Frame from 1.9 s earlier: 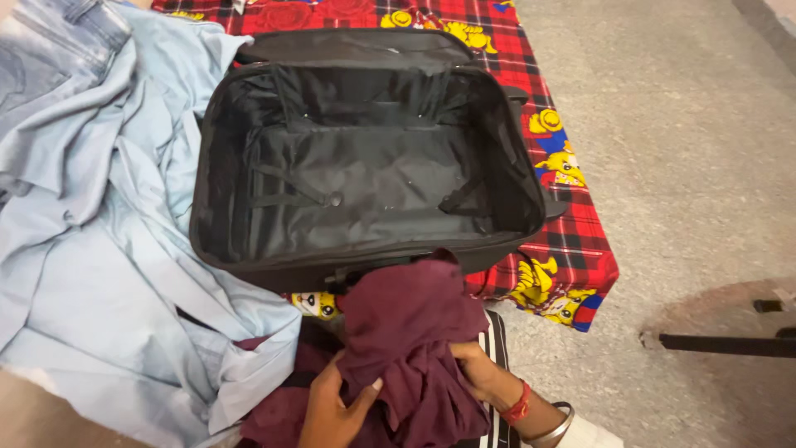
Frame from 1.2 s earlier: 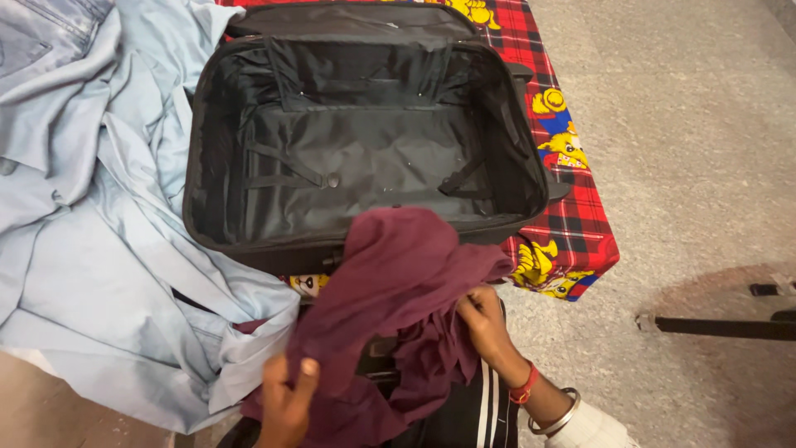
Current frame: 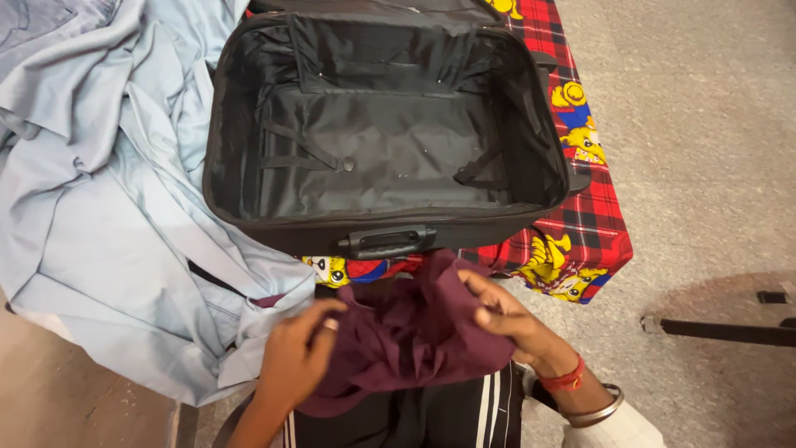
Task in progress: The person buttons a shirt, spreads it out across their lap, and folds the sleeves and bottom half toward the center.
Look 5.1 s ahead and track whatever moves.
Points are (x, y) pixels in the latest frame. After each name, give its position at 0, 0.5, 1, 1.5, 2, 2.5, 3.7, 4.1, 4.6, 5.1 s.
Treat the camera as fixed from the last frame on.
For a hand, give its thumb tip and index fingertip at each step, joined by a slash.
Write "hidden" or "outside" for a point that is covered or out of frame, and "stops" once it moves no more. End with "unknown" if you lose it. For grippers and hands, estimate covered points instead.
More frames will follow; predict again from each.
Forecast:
maroon button-up shirt: (404, 339) (391, 339) (418, 316) (406, 301) (393, 304) (420, 299) (489, 320) (494, 298) (505, 308) (421, 329)
left hand: (332, 323)/(336, 312) (428, 416)/(408, 338) (378, 388)/(362, 319) (365, 321)/(366, 301) (396, 357)/(404, 322) (359, 360)/(350, 309) (422, 364)/(405, 328) (426, 346)/(414, 307) (438, 355)/(424, 333) (389, 304)/(410, 294)
right hand: (479, 317)/(438, 282) (474, 410)/(423, 323) (533, 262)/(539, 232) (510, 255)/(522, 229) (440, 343)/(429, 317) (534, 263)/(528, 242) (661, 362)/(632, 320) (658, 332)/(651, 281) (713, 392)/(686, 338) (483, 313)/(489, 291)

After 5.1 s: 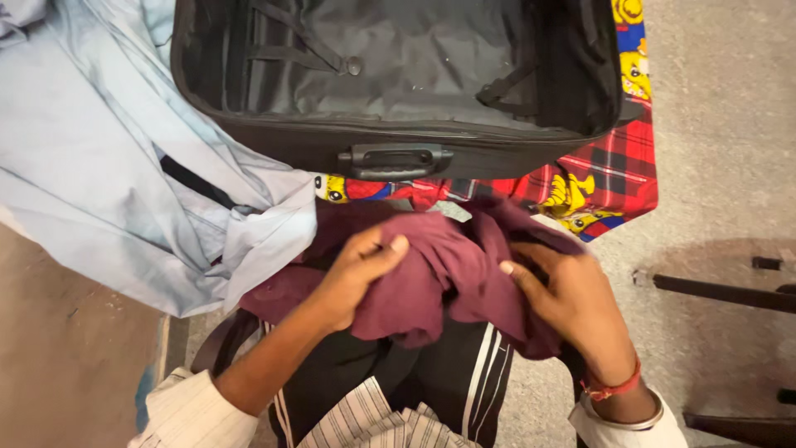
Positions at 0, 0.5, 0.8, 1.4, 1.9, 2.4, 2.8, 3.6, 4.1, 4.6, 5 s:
maroon button-up shirt: (433, 276) (425, 279) (408, 276) (413, 275) (439, 282) (433, 287) (431, 287) (430, 280) (417, 308) (405, 273) (393, 284)
left hand: (400, 246)/(424, 236) (409, 283)/(426, 221) (384, 259)/(383, 190) (440, 394)/(455, 396) (417, 310)/(431, 239) (410, 268)/(410, 279) (414, 294)/(418, 203) (414, 278)/(416, 267) (421, 286)/(416, 276) (380, 245)/(398, 250) (377, 238)/(400, 239)
right hand: (505, 267)/(513, 243) (444, 311)/(451, 241) (468, 299)/(457, 263) (482, 289)/(463, 271) (510, 284)/(488, 268) (532, 238)/(514, 227) (451, 352)/(461, 248) (490, 251)/(471, 233) (451, 319)/(441, 299) (446, 330)/(466, 221) (456, 276)/(458, 282)

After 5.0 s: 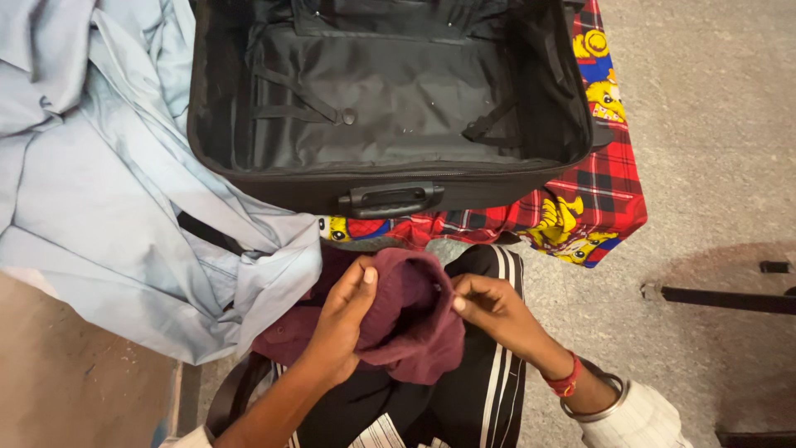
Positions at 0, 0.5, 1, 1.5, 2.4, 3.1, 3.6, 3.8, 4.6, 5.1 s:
maroon button-up shirt: (392, 314) (380, 296) (405, 302) (419, 304) (384, 314) (345, 346) (389, 173) (395, 175) (397, 180) (394, 194)
left hand: (371, 271)/(393, 269) (332, 247)/(343, 236) (404, 290)/(395, 249) (410, 299)/(397, 258) (355, 349)/(370, 268) (259, 246)/(228, 188) (298, 203)/(282, 161) (322, 271)/(302, 237) (337, 270)/(318, 246) (329, 268)/(289, 230)
right hand: (450, 302)/(453, 308) (445, 315)/(444, 255) (439, 300)/(430, 282) (468, 266)/(463, 284) (449, 350)/(439, 280) (560, 294)/(534, 297) (516, 213)/(505, 200) (456, 306)/(446, 296) (448, 261)/(438, 249) (443, 292)/(432, 289)

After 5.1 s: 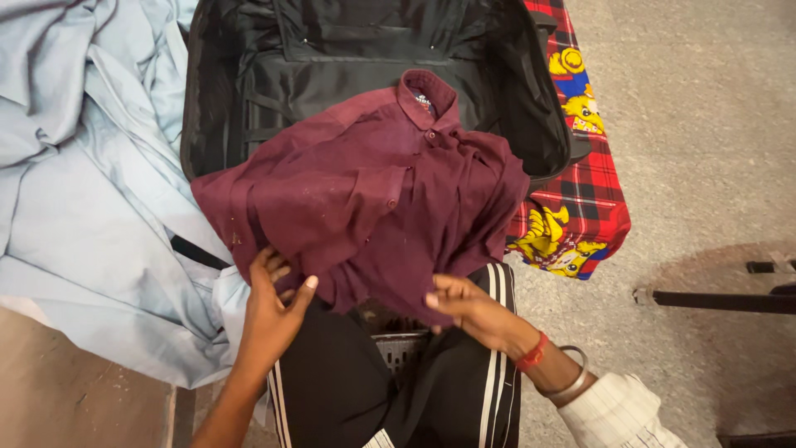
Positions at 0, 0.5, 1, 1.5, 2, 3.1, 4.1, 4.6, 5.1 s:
maroon button-up shirt: (373, 205) (368, 232) (375, 251) (377, 246) (388, 266) (392, 176) (374, 194) (381, 264) (386, 280)
left hand: (314, 281)/(275, 246) (306, 308)/(321, 294) (376, 442)/(392, 413) (335, 328)/(338, 299) (308, 414)/(313, 391) (131, 104)/(133, 98) (331, 273)/(331, 276) (278, 360)/(297, 345) (302, 423)/(291, 408)
right hand: (427, 299)/(416, 298) (427, 322)/(413, 304) (450, 283)/(439, 243) (438, 309)/(420, 303) (495, 403)/(456, 377) unknown

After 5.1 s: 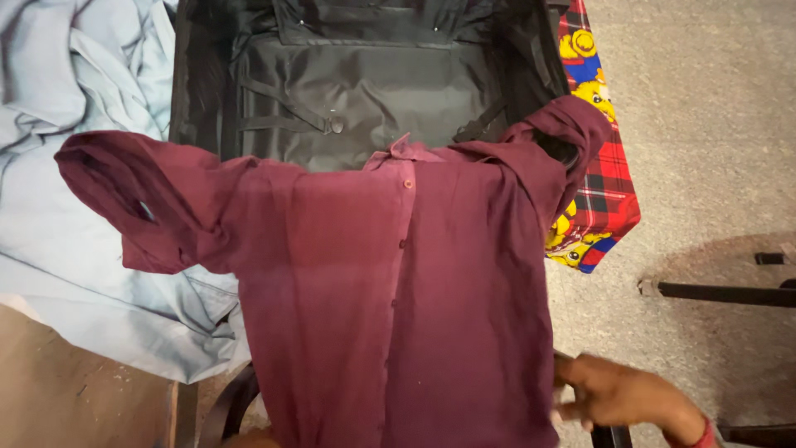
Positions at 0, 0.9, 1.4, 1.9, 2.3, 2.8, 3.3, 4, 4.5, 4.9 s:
maroon button-up shirt: (392, 280) (391, 266) (407, 267) (397, 269) (403, 272) (395, 277) (384, 274) (386, 270) (382, 268) (380, 263)
left hand: (308, 422)/(297, 406) (510, 284)/(513, 245) (515, 253)/(521, 249) (490, 247)/(492, 250) (459, 269)/(471, 277) (526, 271)/(516, 234) (493, 254)/(479, 248) (381, 291)/(368, 290) (479, 380)/(493, 359) (417, 304)/(429, 298)
right hand: (551, 401)/(536, 383) (575, 282)/(562, 284) (530, 316)/(536, 307) (583, 284)/(565, 293) (577, 301)/(565, 313) (536, 327)/(550, 311) (495, 367)/(484, 334) (510, 246)/(503, 238) (474, 280)/(496, 236) (442, 246)/(451, 227)

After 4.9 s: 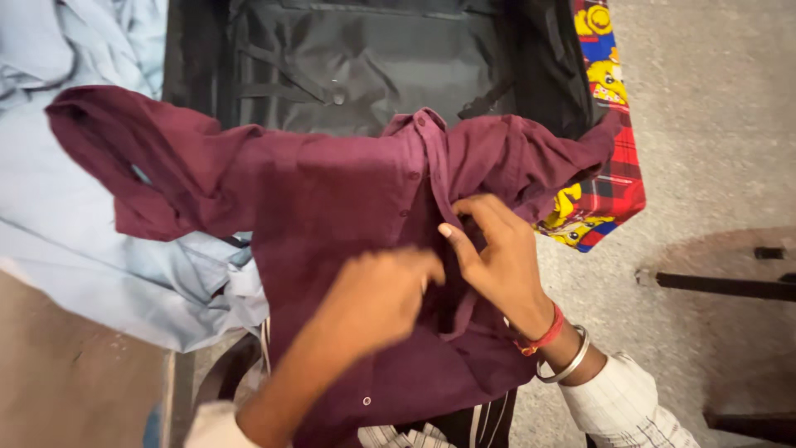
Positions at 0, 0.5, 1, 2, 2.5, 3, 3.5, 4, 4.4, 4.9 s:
maroon button-up shirt: (379, 246) (386, 261) (387, 266) (385, 270) (393, 263) (407, 264) (373, 271) stops
left hand: (416, 289)/(429, 283) (407, 221)/(397, 190) (400, 238)/(396, 211) (408, 246)/(410, 189) (398, 213)/(410, 184) (401, 215)/(401, 209) (411, 236)/(411, 221) stops
right hand: (443, 231)/(454, 211) (429, 216)/(447, 188) (472, 240)/(468, 236) (452, 228)/(458, 226) (456, 227)/(452, 225) (457, 231)/(466, 217) (443, 234)/(439, 233) (434, 243)/(436, 233) (436, 241)/(435, 234) (440, 240)/(440, 230)

